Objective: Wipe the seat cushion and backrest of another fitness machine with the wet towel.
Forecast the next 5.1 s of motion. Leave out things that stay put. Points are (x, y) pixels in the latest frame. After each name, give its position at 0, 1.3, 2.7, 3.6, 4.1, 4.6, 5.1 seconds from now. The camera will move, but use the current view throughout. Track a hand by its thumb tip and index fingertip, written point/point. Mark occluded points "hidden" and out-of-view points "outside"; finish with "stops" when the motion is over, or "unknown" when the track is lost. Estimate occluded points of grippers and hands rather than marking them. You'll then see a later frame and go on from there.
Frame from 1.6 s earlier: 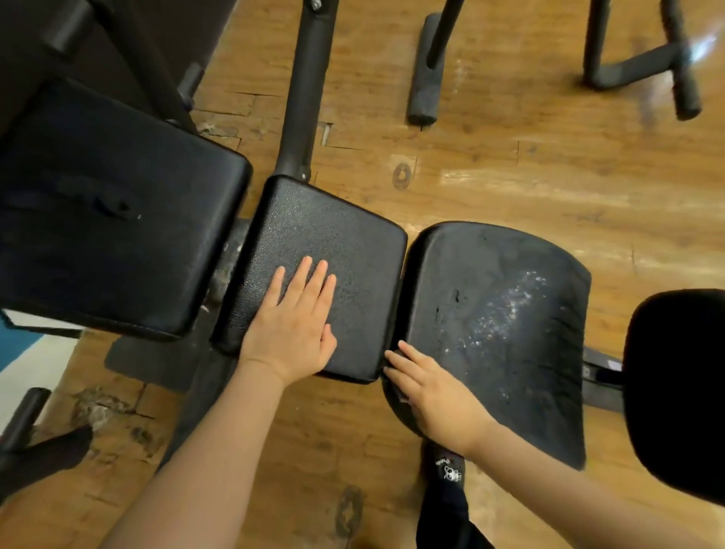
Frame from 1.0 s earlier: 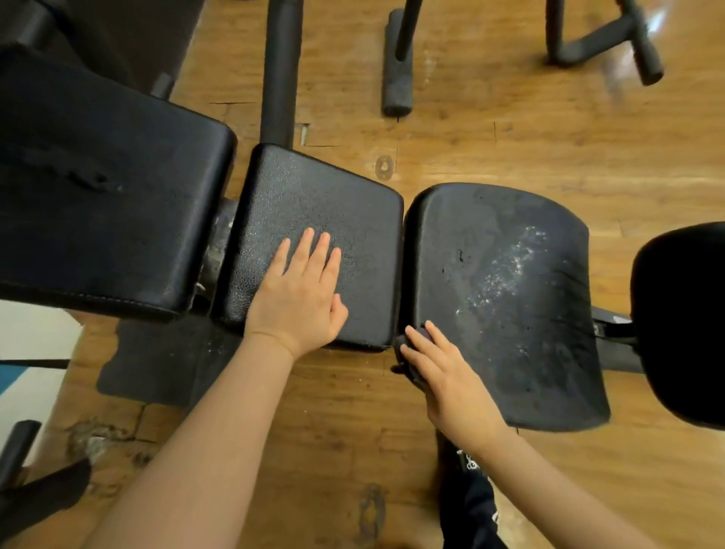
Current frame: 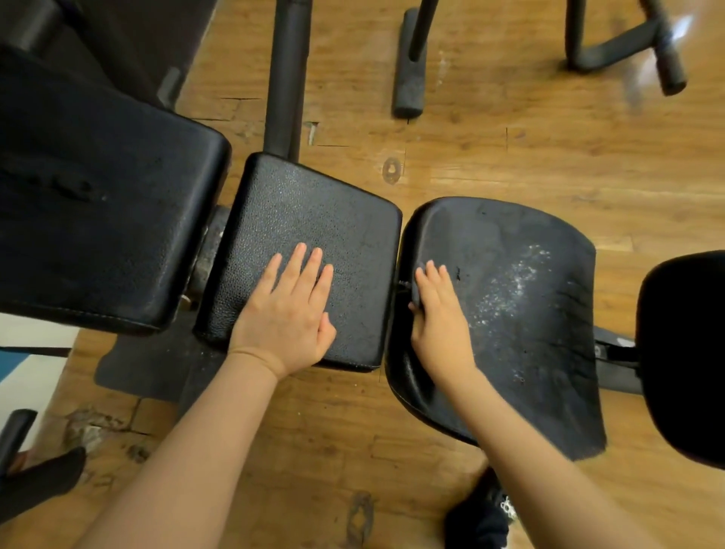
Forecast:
small dark gray towel: (416, 294) (438, 297) (465, 280) (484, 262) (489, 250) (487, 397) (499, 294)
left hand: (320, 312)/(313, 270) (321, 311)/(314, 270) (321, 310)/(316, 270) (326, 318)/(321, 280) (323, 313)/(319, 276) (325, 314)/(321, 278) (325, 320)/(323, 282)
right hand: (419, 303)/(420, 265) (437, 311)/(443, 275) (463, 288)/(471, 256) (481, 268)/(492, 240) (488, 256)/(496, 228) (480, 413)/(487, 375) (495, 303)/(508, 273)

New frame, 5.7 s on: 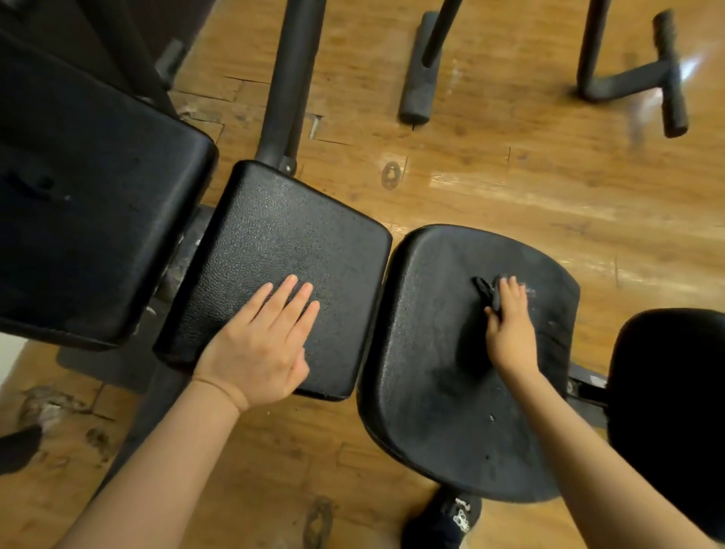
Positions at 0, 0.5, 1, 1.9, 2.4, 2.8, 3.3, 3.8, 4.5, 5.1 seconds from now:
small dark gray towel: (495, 297) (472, 453) (474, 434) (497, 369) (489, 440) (521, 315) (545, 284) (511, 428) (515, 452) (556, 274)
left hand: (296, 341)/(300, 300) (298, 339)/(298, 301) (417, 434)/(404, 383) (433, 409)/(412, 359) (426, 418)/(412, 362) (441, 414)/(414, 360) (441, 413)/(414, 360) (438, 408)/(415, 357) (459, 422)/(429, 374) (462, 420)/(424, 374)
right hand: (490, 307)/(504, 276) (463, 466)/(474, 426) (468, 444)/(480, 404) (495, 381)/(500, 343) (487, 456)/(487, 413) (517, 325)/(527, 294) (542, 293)/(553, 265) (508, 441)/(514, 401) (510, 463)/(513, 424) (554, 286)/(560, 255)

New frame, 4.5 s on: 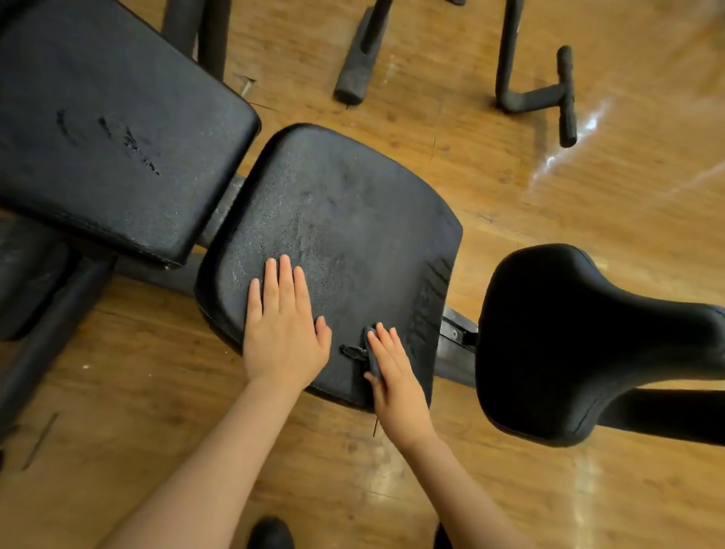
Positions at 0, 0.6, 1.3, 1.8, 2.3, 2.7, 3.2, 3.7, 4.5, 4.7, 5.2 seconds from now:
small dark gray towel: (370, 354) (435, 205) (371, 351) (389, 356) (407, 297) (418, 274) (421, 291) (445, 218) (402, 369) (399, 383) (350, 372)
left hand: (314, 319)/(287, 268) (317, 316)/(285, 273) (318, 312)/(291, 266) (359, 356)/(331, 317) (354, 364)/(321, 330) (353, 363)/(319, 328) (351, 359)/(318, 326) (351, 362)/(318, 326) (354, 364)/(321, 327) (355, 358)/(329, 318) (355, 384)/(327, 328)
right hand: (366, 367)/(370, 324) (432, 214)/(440, 188) (368, 360)/(362, 323) (389, 362)/(384, 327) (400, 305)/(408, 272) (417, 280)/(421, 254) (421, 297)/(428, 270) (445, 226)/(452, 206) (402, 376)/(404, 343) (400, 392)/(399, 358) (351, 426)/(339, 389)

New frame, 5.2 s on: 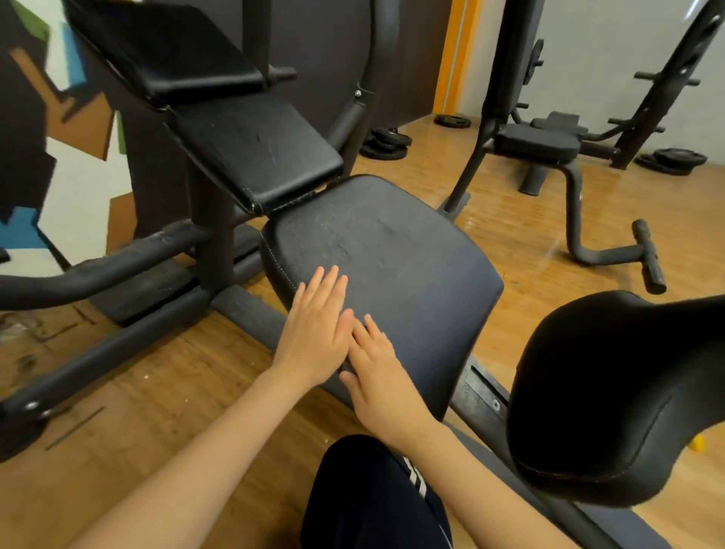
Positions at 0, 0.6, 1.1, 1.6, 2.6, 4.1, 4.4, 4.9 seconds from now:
small dark gray towel: (354, 323) (296, 277) (282, 244) (320, 276) (364, 304) (384, 300) (323, 239) (318, 220)
left hand: (351, 301)/(343, 268) (331, 344)/(272, 269) (330, 333)/(267, 256) (331, 330)/(268, 253) (351, 332)/(300, 263) (353, 337)/(301, 262) (337, 298)/(297, 248) (314, 244)/(271, 205)
right hand: (338, 363)/(337, 314) (294, 286)/(290, 247) (286, 252)/(284, 219) (320, 281)/(314, 246) (365, 308)/(368, 277) (382, 311)/(378, 282) (326, 247)/(319, 220) (321, 226)/(310, 201)

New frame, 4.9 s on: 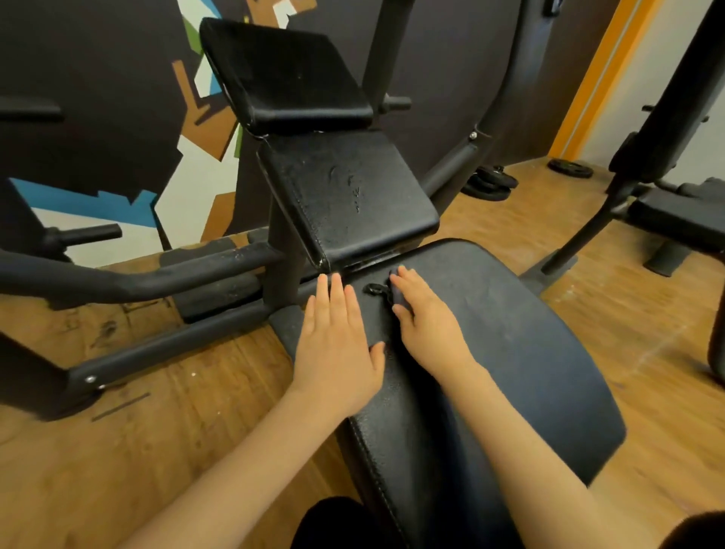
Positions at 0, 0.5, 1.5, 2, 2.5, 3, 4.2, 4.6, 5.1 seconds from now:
small dark gray towel: (393, 294) (410, 312) (516, 446) (500, 420) (532, 384) (489, 349) (431, 278) (439, 259) (434, 257)
left hand: (380, 330)/(341, 271) (381, 332)/(342, 271) (398, 364)/(363, 295) (400, 370)/(369, 301) (400, 368)/(368, 299) (401, 368)/(369, 297) (401, 365)/(366, 294) stops
right hand: (395, 303)/(390, 268) (408, 318)/(411, 285) (510, 454)/(525, 422) (499, 432)/(512, 401) (526, 390)/(530, 389) (488, 358)/(496, 335) (435, 290)/(436, 260) (443, 272)/(440, 243) (440, 268)/(435, 240)

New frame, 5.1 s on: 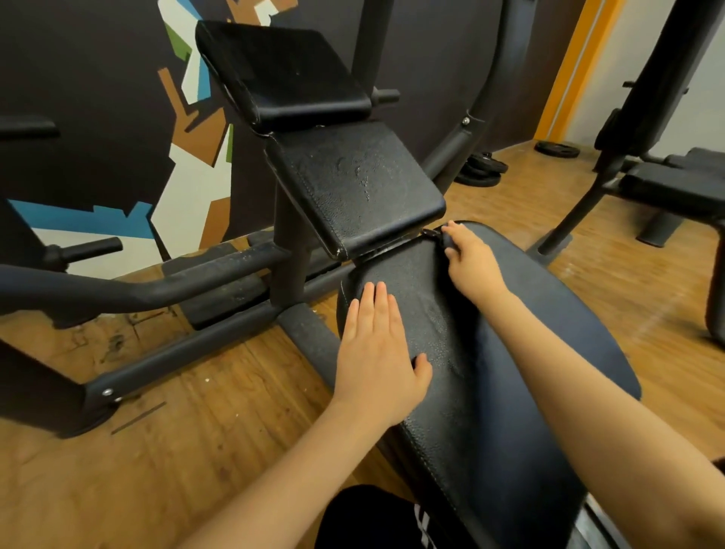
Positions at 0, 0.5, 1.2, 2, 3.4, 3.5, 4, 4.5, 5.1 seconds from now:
small dark gray towel: (445, 240) (491, 248) (490, 297) (581, 348) (509, 275) (512, 282) (604, 333) (514, 263) (508, 259)
left hand: (427, 341)/(388, 276) (426, 341)/(387, 277) (426, 340)/(389, 276) (426, 343)/(390, 279) (420, 354)/(382, 305) (419, 358)/(380, 313) (420, 359)/(381, 317) (430, 339)/(399, 281) (456, 301)/(428, 250)
right hand: (453, 250)/(444, 223) (496, 259)/(490, 236) (496, 310)/(492, 282) (582, 358)/(591, 341) (513, 282)/(521, 263) (517, 290)/(523, 267) (602, 342)/(600, 342) (518, 274)/(519, 247) (515, 269)/(511, 240)

